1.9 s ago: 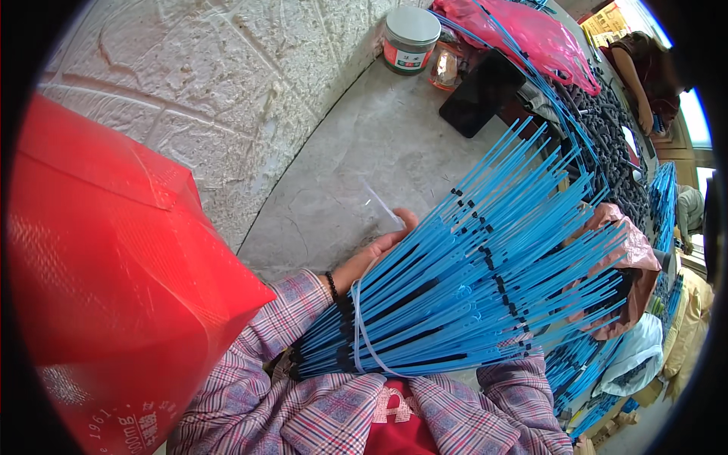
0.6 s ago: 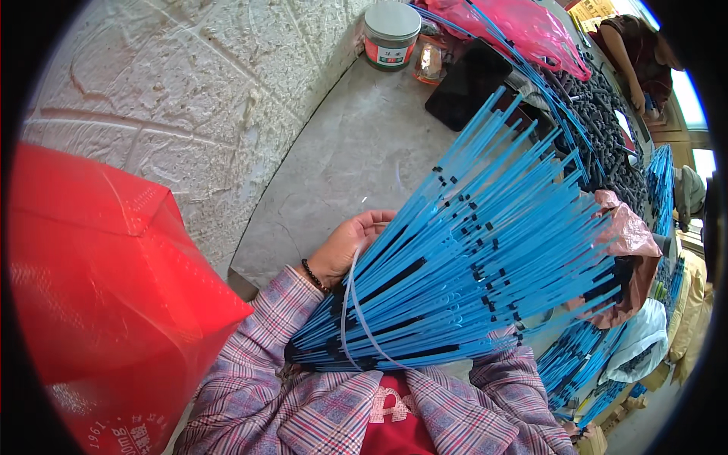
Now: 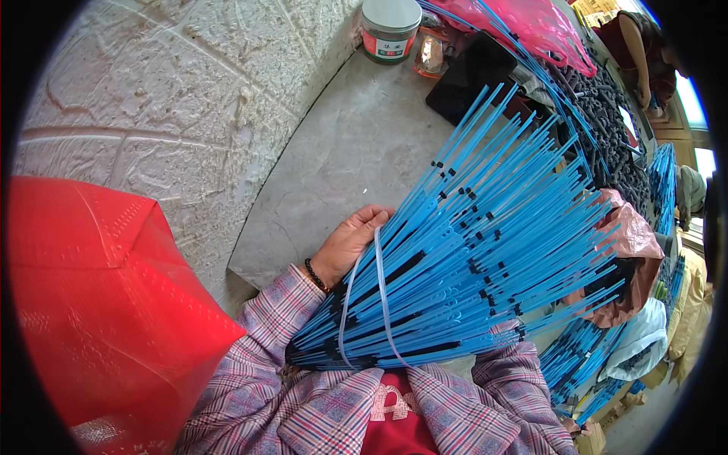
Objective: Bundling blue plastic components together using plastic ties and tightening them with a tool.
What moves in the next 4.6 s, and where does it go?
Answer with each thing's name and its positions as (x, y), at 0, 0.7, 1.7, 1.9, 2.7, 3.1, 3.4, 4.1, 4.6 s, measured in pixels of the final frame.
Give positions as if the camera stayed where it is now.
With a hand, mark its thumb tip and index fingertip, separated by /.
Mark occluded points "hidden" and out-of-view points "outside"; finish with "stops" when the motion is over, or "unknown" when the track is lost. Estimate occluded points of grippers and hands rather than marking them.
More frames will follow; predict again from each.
bundle of blue plastic rods: (444, 271) (419, 245) (462, 278) (462, 278) (433, 211) (437, 268) (406, 301) (364, 275) (367, 287)
translucent plastic tie strip: (380, 284) (357, 279) (404, 284) (364, 286) (447, 263) (431, 335) (438, 338) (346, 297) (388, 311)
left hand: (380, 212)/(397, 210) (342, 194)/(350, 203) (360, 191)/(374, 207) (395, 225)/(408, 237) (431, 221)/(429, 238) (402, 308)/(405, 321) (420, 315)/(417, 325) (423, 321)/(422, 317) (369, 288)/(377, 300)
right hand: (436, 239)/(427, 234) (447, 264)/(441, 258) (451, 309)/(444, 307) (406, 296)/(407, 298) (541, 159)/(534, 146) (535, 312)/(535, 307) (506, 368)/(500, 355) (497, 344)/(492, 312) (517, 331)/(524, 314)

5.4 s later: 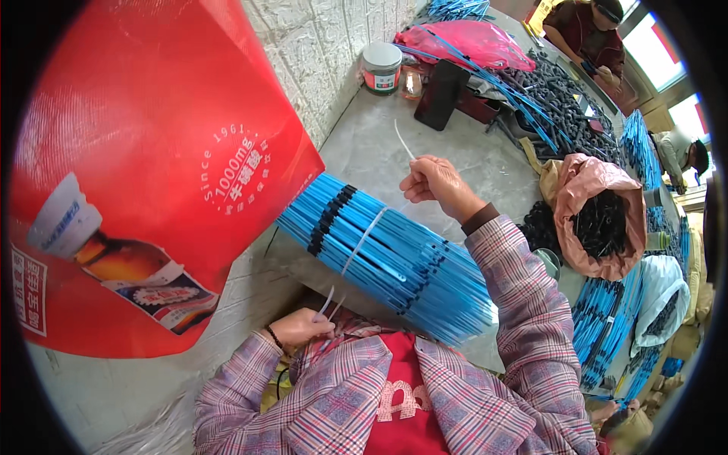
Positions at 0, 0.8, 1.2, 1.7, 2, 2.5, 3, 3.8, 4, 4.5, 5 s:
bundle of blue plastic rods: (384, 256) (384, 256) (411, 240) (408, 251) (383, 263) stops
translucent plastic tie strip: (364, 239) (409, 214) (418, 229) (414, 228) (403, 233) (384, 245) (390, 251) (365, 257) (363, 254) (376, 250) (391, 234)
left hand: (328, 322)/(330, 328) (399, 226)/(398, 240) (407, 237)/(410, 231) (410, 231)/(408, 228) (392, 223)/(382, 233) (401, 180)/(395, 206) (426, 192)/(413, 208) (396, 159)/(391, 183) (389, 167)/(381, 195) (363, 204)/(356, 188) (387, 235)/(377, 239)
right hand: (415, 159)/(414, 179) (387, 252)/(392, 257) (380, 275)/(389, 280) (452, 192)/(450, 200) (431, 211)/(421, 229) (409, 230)/(401, 244) (356, 259)/(357, 272) (370, 225)/(363, 236) (367, 217)/(357, 223) (397, 191)/(394, 210) (439, 186)/(438, 142)

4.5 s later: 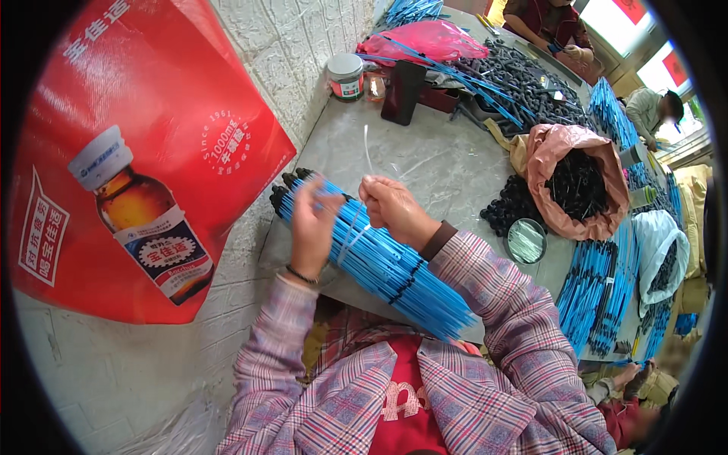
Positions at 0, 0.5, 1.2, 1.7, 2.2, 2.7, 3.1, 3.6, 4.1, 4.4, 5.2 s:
translucent plastic tie strip: (354, 237) (367, 223) (367, 224) (359, 224) (371, 224) (361, 223) (365, 223) (376, 223) (370, 231) (364, 239) (348, 221)
left hand: (335, 195)/(328, 183) (364, 223)/(355, 230) (365, 234)/(366, 230) (353, 236)/(363, 227) (364, 248)/(364, 249) (356, 229)/(350, 231) (354, 232)/(356, 250) (353, 232)/(355, 257) (332, 255)/(327, 280) (313, 262)/(312, 287) (331, 183)/(332, 207)
right hand: (365, 180)/(364, 197) (389, 155)/(385, 122) (378, 233)/(373, 229) (352, 218)/(344, 217) (392, 205)/(382, 198) (388, 232)/(385, 227) (394, 204)/(394, 202) (379, 173)/(392, 189) (371, 178)/(382, 193) (363, 185)/(375, 201) (354, 230)/(369, 232)

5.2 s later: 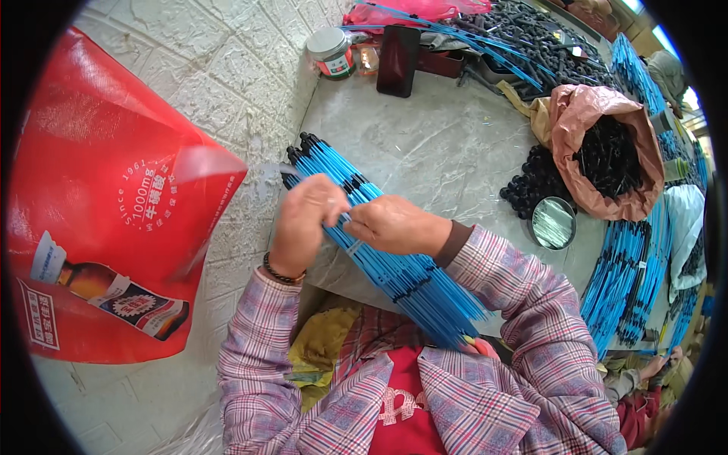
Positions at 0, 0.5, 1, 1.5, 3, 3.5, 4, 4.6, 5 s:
bundle of blue plastic rods: (381, 248) (381, 248) (381, 248) (381, 248) (381, 248) (381, 248) (381, 248) (442, 167) (384, 171)
translucent plastic tie strip: (345, 218) (362, 211) (388, 219) (375, 215) (364, 209) (368, 206) (366, 213) (318, 184) (394, 255)
left hand: (315, 181)/(319, 208) (378, 233)/(366, 199) (381, 227)/(375, 228) (368, 231)/(366, 228) (358, 212)/(354, 212) (356, 216)/(352, 214) (345, 257)/(345, 240) (365, 219)/(358, 132) (339, 249)/(320, 152)
right hand: (353, 227)/(372, 227) (370, 189)/(375, 209) (413, 175)/(404, 195) (401, 295)/(391, 290) (375, 199)/(370, 193) (394, 182)/(394, 179) (425, 213)/(423, 193) (492, 145)/(442, 161) (502, 232)/(467, 160)

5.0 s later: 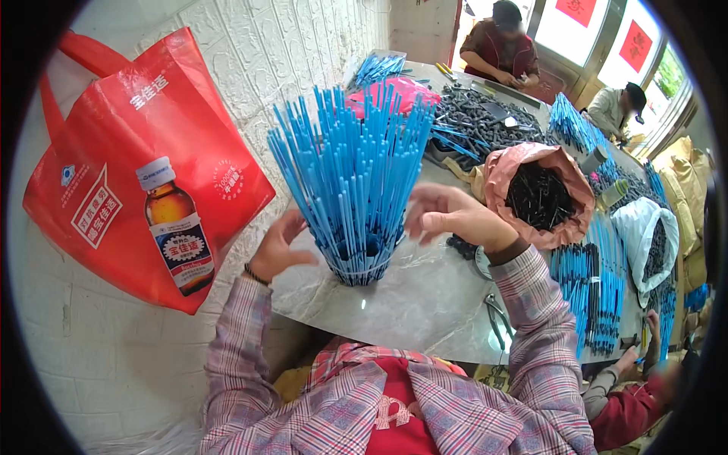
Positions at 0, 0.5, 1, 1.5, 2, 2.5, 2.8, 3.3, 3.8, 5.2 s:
bundle of blue plastic rods: (355, 199) (345, 189) (332, 207) (370, 247) (367, 308) (367, 415) (362, 402) (381, 355) (411, 297) (392, 290)
translucent plastic tie strip: (362, 270) (350, 263) (348, 271) (378, 267) (395, 340) (389, 410) (381, 398) (393, 356) hidden hidden
left hand: (323, 262)/(313, 199) (357, 273)/(328, 212) (355, 276)/(338, 235) (336, 286)/(353, 259) (337, 334)/(342, 298) (352, 404)/(370, 379) (375, 417)/(377, 393) (376, 379)/(379, 370) (354, 361)/(344, 349) (356, 360)/(349, 349)
right hand: (422, 222)/(404, 196) (366, 268)/(363, 198) (361, 273)/(367, 205) (415, 291)/(395, 236) (411, 363)/(402, 294) (413, 419)/(376, 387) (395, 409)/(375, 380) (408, 363)/(403, 350) (425, 288)/(425, 278) (407, 294)/(405, 287)

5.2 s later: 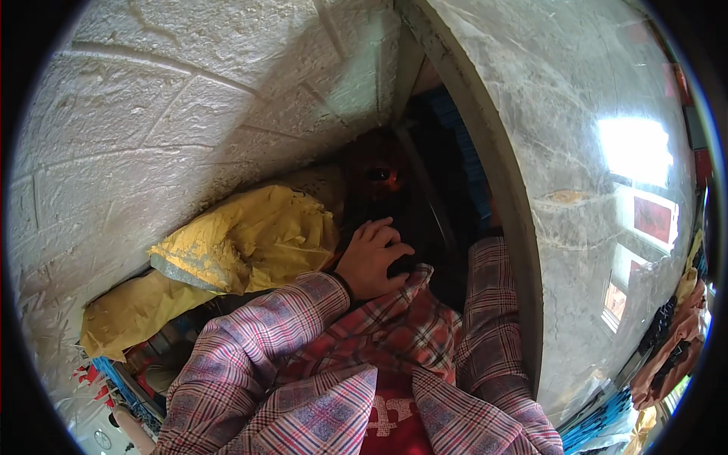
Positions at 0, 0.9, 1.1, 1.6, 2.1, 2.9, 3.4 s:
bundle of blue plastic rods: (482, 199) (502, 199) (503, 195) (500, 206) (498, 202) hidden hidden
right hand: (489, 220)/(495, 211) (513, 213)/(518, 199) (509, 210)/(517, 194) (516, 207)/(524, 193) (508, 203)/(524, 191) (472, 252)/(473, 237) (437, 356)/(441, 341)

